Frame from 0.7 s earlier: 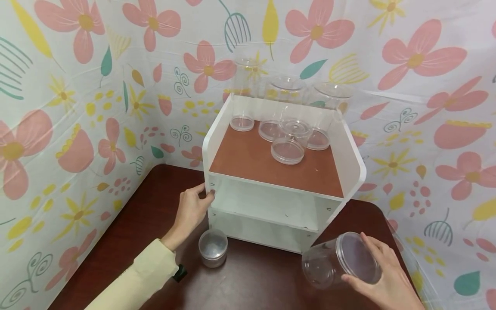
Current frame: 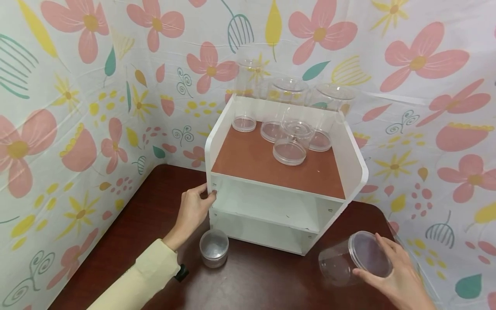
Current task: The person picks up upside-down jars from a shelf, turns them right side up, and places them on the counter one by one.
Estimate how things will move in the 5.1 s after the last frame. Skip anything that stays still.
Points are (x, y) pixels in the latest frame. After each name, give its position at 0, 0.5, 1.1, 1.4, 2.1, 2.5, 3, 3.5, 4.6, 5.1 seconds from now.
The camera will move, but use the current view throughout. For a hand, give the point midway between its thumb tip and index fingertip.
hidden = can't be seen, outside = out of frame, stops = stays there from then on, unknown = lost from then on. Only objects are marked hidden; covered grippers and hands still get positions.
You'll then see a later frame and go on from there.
wide clear plastic jar with lid: (354, 259) (356, 251) (352, 244) (353, 244) (349, 239) (349, 237) (351, 238) (356, 240) stops
right hand: (374, 251) (377, 244) (371, 235) (372, 233) (370, 230) (370, 229) (374, 228) (383, 219) (389, 190) (367, 167)

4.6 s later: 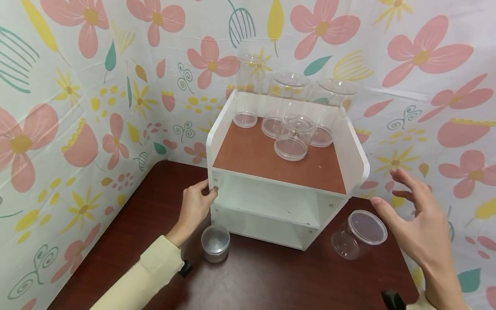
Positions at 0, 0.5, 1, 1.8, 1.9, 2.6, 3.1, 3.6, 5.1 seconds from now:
short clear plastic jar with lid: (295, 138) (295, 138) (295, 138) (295, 138) (294, 138) (295, 138) (298, 140) (306, 146) (338, 194)
right hand: (391, 185) (368, 163) (331, 147) (311, 130) (309, 129) (306, 128) (310, 129) (320, 136) (357, 191)

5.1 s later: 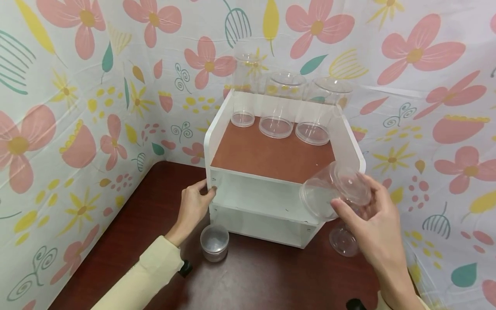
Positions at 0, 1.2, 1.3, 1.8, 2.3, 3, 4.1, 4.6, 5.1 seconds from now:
short clear plastic jar with lid: (335, 191) (308, 224) (306, 224) (295, 230) (288, 233) (282, 236) (272, 239) (270, 239) (264, 237)
left hand: (223, 183) (222, 183) (222, 182) (223, 183) (215, 188) (245, 219) (269, 241) (270, 242) (264, 239)
right hand: (353, 188) (323, 219) (320, 220) (309, 225) (304, 229) (297, 231) (288, 235) (286, 236) (300, 230)

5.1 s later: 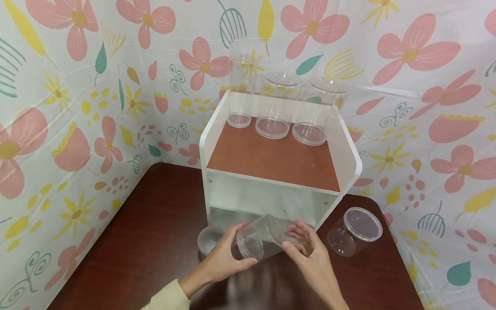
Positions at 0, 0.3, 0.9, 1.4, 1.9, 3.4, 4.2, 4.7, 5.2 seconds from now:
short clear plastic jar with lid: (261, 239) (256, 237) (250, 236) (248, 240) (245, 240) (246, 249) (247, 253) stops
left hand: (261, 241) (257, 239) (250, 237) (248, 238) (245, 236) (254, 242) (258, 249) stops
right hand: (297, 231) (316, 224) (343, 211) (337, 204) stops

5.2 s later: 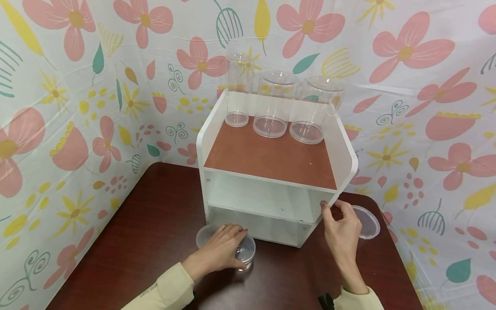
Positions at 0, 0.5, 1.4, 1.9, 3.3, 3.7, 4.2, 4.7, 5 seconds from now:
left hand: (255, 249) (254, 250) (255, 247) (255, 234) (250, 141) (232, 100) (232, 83) (236, 67) (242, 63)

